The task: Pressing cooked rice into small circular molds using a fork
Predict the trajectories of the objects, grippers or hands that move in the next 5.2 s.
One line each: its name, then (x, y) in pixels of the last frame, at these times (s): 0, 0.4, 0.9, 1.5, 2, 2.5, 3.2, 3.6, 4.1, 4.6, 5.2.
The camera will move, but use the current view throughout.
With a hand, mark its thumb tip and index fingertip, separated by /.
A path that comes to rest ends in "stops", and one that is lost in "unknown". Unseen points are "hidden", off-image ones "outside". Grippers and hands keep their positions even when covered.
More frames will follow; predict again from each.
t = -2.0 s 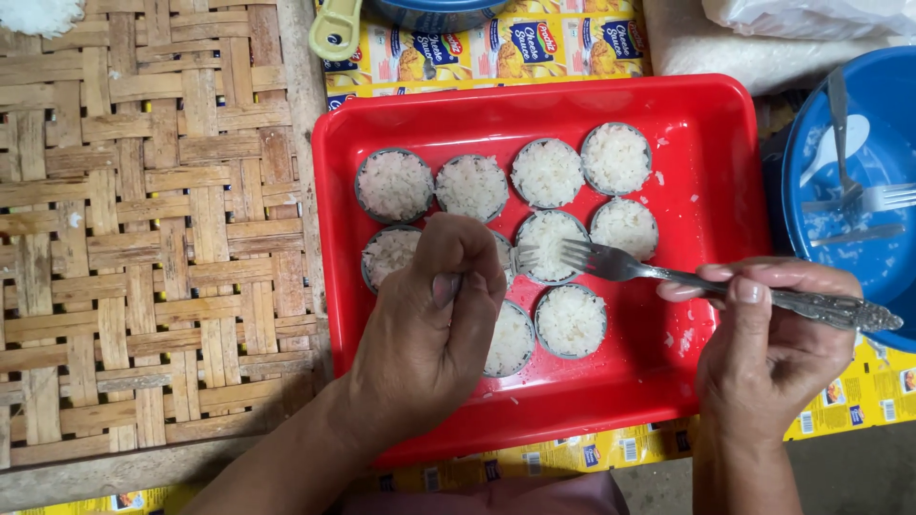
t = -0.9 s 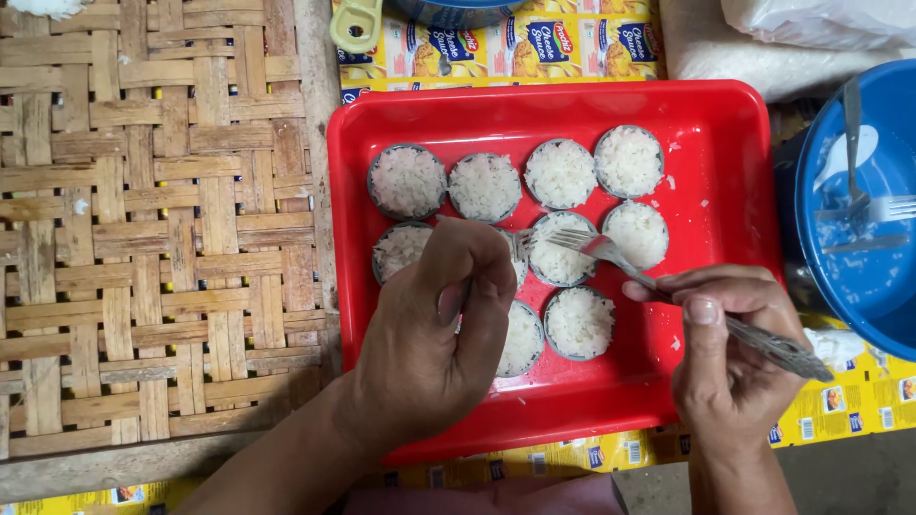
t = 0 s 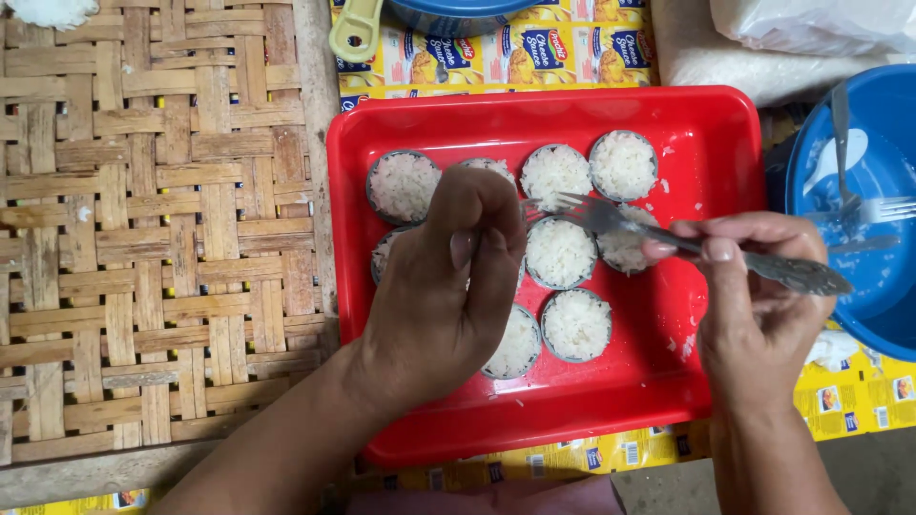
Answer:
metal fork with ornate handle: (698, 248) (719, 214) (670, 199) (688, 184) (738, 170) (732, 158) (742, 187) (732, 206) (713, 215) (729, 206) (769, 205)
metal fork with plain handle: (490, 232) (461, 190) (475, 193) (503, 199) (509, 198) (533, 193) stops
left hand: (499, 242)/(509, 219) (469, 186)/(478, 182) (481, 199)/(485, 184) (510, 218)/(522, 190) (510, 214)/(527, 193) (536, 217)/(557, 196) (525, 209)/(545, 180) (527, 207)/(544, 182) (532, 209)/(551, 183) (532, 206)/(551, 183) (530, 212)/(543, 192)
right hand: (715, 240)/(730, 230) (729, 201)/(744, 197) (688, 186)/(697, 184) (707, 178)/(713, 170) (756, 160)/(765, 154) (742, 144)/(748, 136) (751, 169)/(767, 164) (739, 189)/(741, 189) (704, 205)/(715, 199) (748, 193)/(751, 186) (797, 192)/(808, 183)

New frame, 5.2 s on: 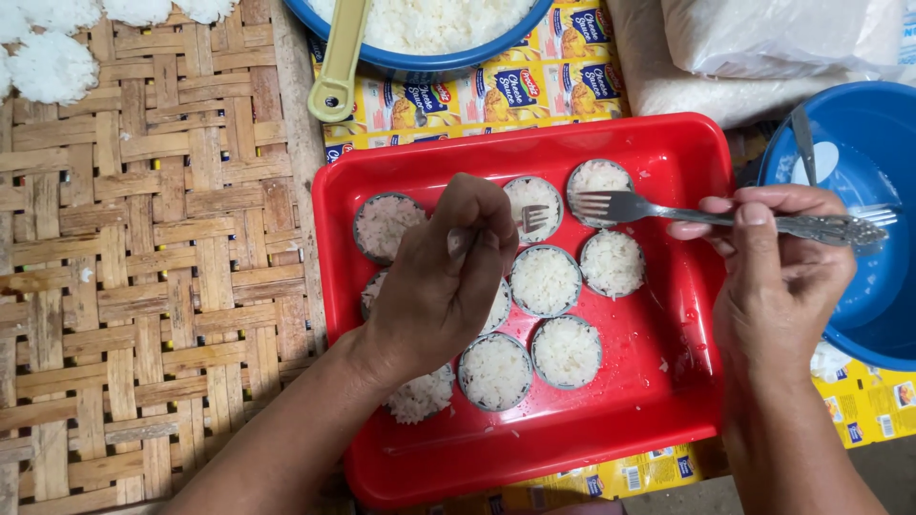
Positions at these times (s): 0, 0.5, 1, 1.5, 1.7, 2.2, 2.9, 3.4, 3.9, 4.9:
metal fork with ornate handle: (727, 220) (712, 205) (723, 197) (752, 209) (782, 211) (777, 204) (783, 232) (784, 254) (770, 248) (740, 234)
metal fork with plain handle: (491, 230) (495, 218) (559, 197) (597, 190) (600, 191) (566, 142) (580, 163) (583, 164) (579, 164) (548, 146)
left hand: (496, 245)/(503, 228) (495, 227)/(512, 220) (569, 208)/(577, 194) (606, 200)/(614, 187) (597, 203)/(611, 200) (557, 136)/(567, 118) (575, 165)/(590, 154) (578, 164)/(593, 158) (575, 164)/(590, 154) (536, 138)/(555, 124)
right hand: (750, 207)/(759, 198) (723, 193)/(730, 184) (736, 187)/(742, 181) (771, 195)/(779, 189) (802, 192)/(812, 189) (798, 187)/(812, 183) (792, 209)/(813, 210) (798, 229)/(813, 225) (791, 229)/(803, 219) (750, 223)/(758, 217)

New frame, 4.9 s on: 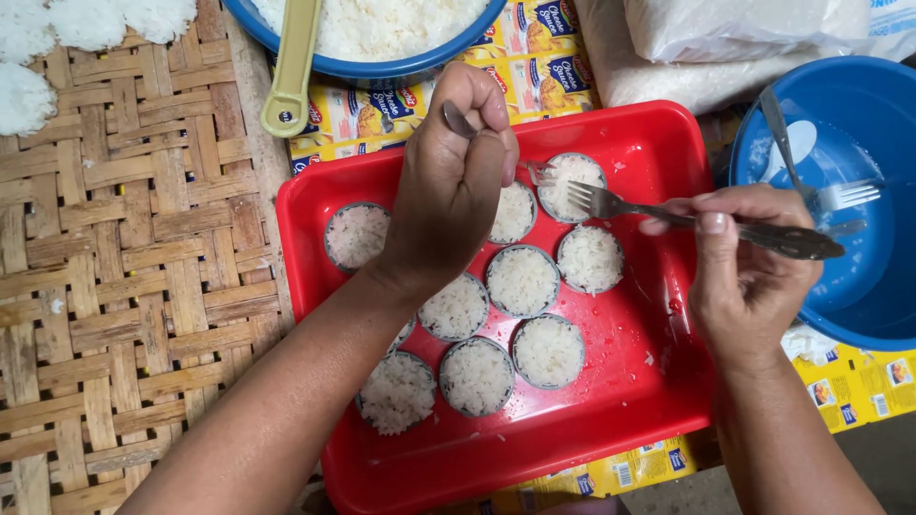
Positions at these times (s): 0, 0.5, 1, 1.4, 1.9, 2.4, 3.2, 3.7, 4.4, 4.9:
metal fork with ornate handle: (701, 223) (688, 218) (547, 204) (538, 210) (546, 185) (565, 206) (559, 257) (578, 221) (529, 210) (472, 255)
metal fork with plain handle: (497, 149) (431, 154) (318, 256) (317, 257) (308, 256) (313, 254) (322, 257) (314, 260) (223, 248) (270, 264)
left hand: (484, 141)/(500, 127) (423, 147)/(436, 133) (315, 256)/(318, 248) (316, 256)/(317, 253) (310, 252)/(312, 249) (316, 256)/(314, 249) (317, 263)/(320, 251) (310, 269)/(312, 254) (222, 249)/(214, 241) (283, 266)/(271, 254)
right hand: (709, 212)/(717, 206) (702, 204)/(713, 194) (554, 199)/(553, 186) (530, 214)/(527, 204) (546, 176)/(538, 172) (556, 193)/(561, 182) (547, 244)/(554, 233) (594, 204)/(590, 195) (520, 196)/(527, 193) (461, 257)/(469, 255)

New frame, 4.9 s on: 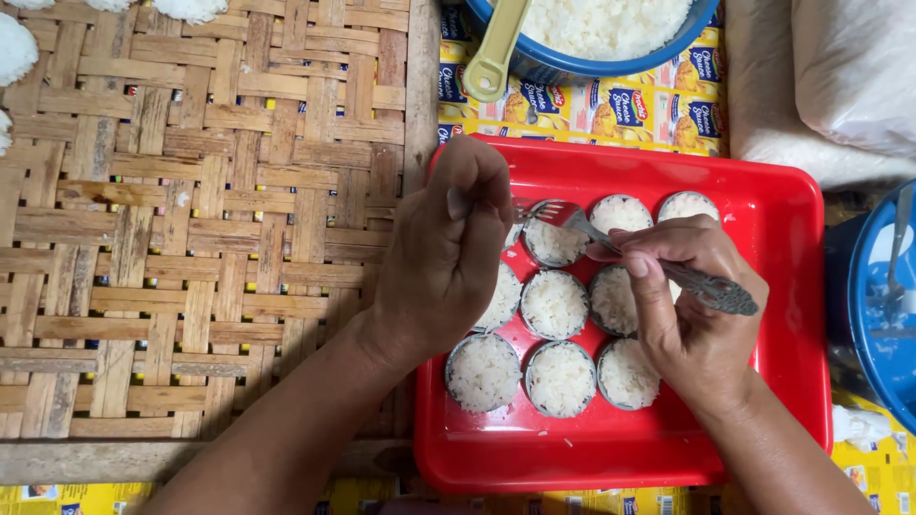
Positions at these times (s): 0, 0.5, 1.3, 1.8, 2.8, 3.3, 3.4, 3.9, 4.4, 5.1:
metal fork with ornate handle: (641, 257) (673, 266) (686, 252) (712, 254) (629, 182) (642, 178) (665, 180) (650, 202) (649, 208) (606, 184)
metal fork with plain handle: (487, 210) (462, 190) (487, 212) (492, 211) (421, 212) (428, 195) (426, 193) (422, 193) (408, 188) (381, 208)
left hand: (490, 216)/(501, 201) (458, 193)/(474, 185) (484, 218)/(497, 200) (489, 216)/(492, 202) (425, 220)/(434, 211) (426, 199)/(431, 190) (426, 196)/(428, 190) (420, 197)/(425, 191) (409, 190)/(414, 187) (377, 214)/(384, 206)
right hand: (626, 256)/(639, 257) (685, 258)/(689, 245) (701, 240)/(695, 235) (746, 242)/(749, 236) (623, 175)/(624, 169) (656, 158)/(656, 152) (686, 157)/(685, 151) (656, 183)/(657, 182) (668, 189)/(660, 191) (629, 169)/(627, 162)

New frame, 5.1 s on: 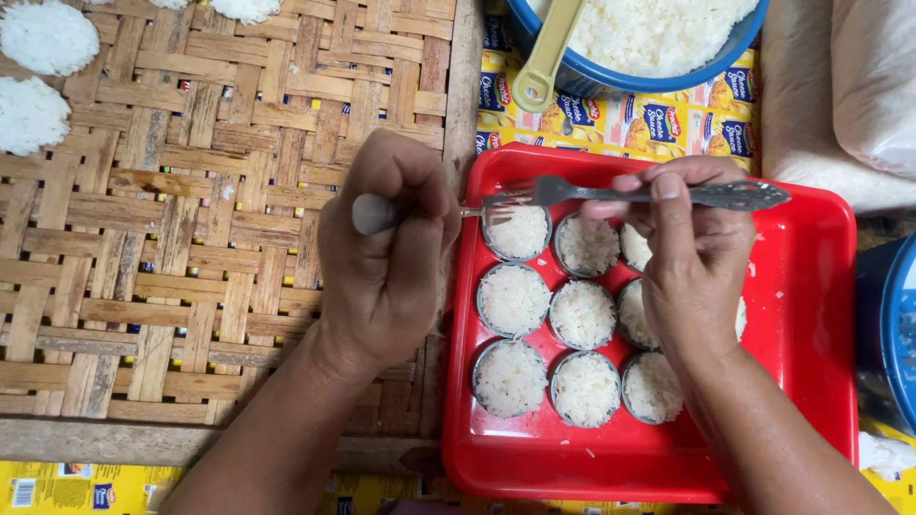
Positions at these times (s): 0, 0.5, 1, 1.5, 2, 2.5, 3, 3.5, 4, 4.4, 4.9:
metal fork with ornate handle: (644, 196) (628, 214) (648, 214) (674, 254) (689, 278) (666, 286) (700, 289) (683, 301) (642, 303) (627, 303) (603, 291)
metal fork with plain handle: (432, 212) (410, 203) (431, 214) (449, 231) (469, 248) (487, 259) (469, 251) (448, 252) (410, 272) (421, 275) (399, 275)
left hand: (427, 216)/(437, 209) (410, 200)/(424, 206) (433, 216)/(447, 201) (448, 233)/(463, 229) (462, 254)/(479, 242) (488, 269)/(507, 250) (469, 242)/(476, 249) (443, 261)/(464, 253) (415, 276)/(429, 269) (436, 281)/(442, 267) (405, 290)/(418, 270)
right hand: (669, 182)/(666, 175) (648, 198)/(629, 207) (675, 201)/(666, 205) (694, 238)/(685, 234) (715, 268)/(704, 257) (668, 274)/(665, 274) (729, 275)/(721, 273) (710, 291)/(699, 282) (657, 290)/(652, 281) (647, 290)/(643, 284) (616, 280)/(611, 278)

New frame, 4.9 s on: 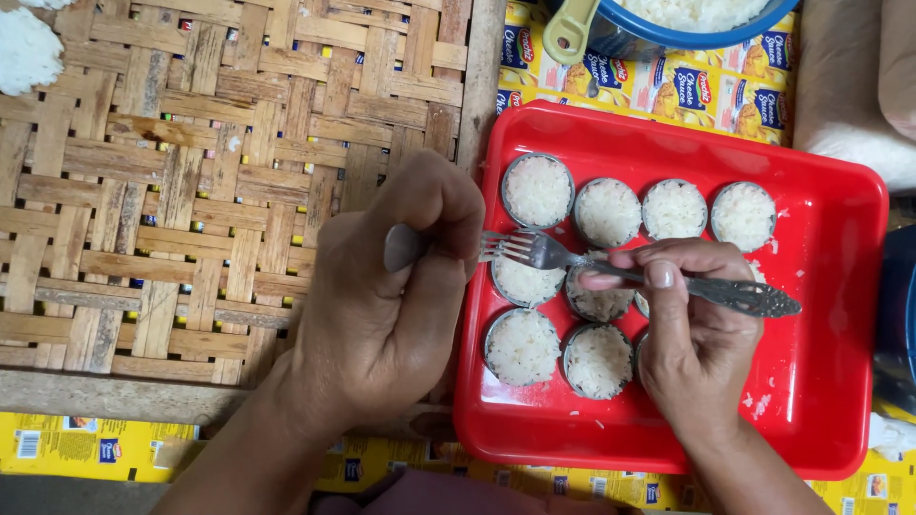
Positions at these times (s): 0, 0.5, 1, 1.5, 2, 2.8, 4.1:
metal fork with ornate handle: (644, 276) (697, 335) (716, 348) (711, 370) (690, 394) (715, 432) (700, 359)
metal fork with plain handle: (444, 248) (472, 314) (496, 356) (497, 376) (499, 374) (487, 383) (446, 366)
left hand: (447, 264)/(467, 244) (467, 333)/(491, 333) (491, 377)/(522, 375) (494, 392)/(513, 404) (503, 389)/(525, 392) (481, 400)/(498, 409) (424, 389)/(451, 391)
right hand: (660, 266)/(654, 263) (709, 326)/(707, 322) (738, 339)/(733, 327) (723, 362)/(723, 352) (693, 385)/(698, 377) (731, 424)/(737, 416) (729, 361)/(727, 347)

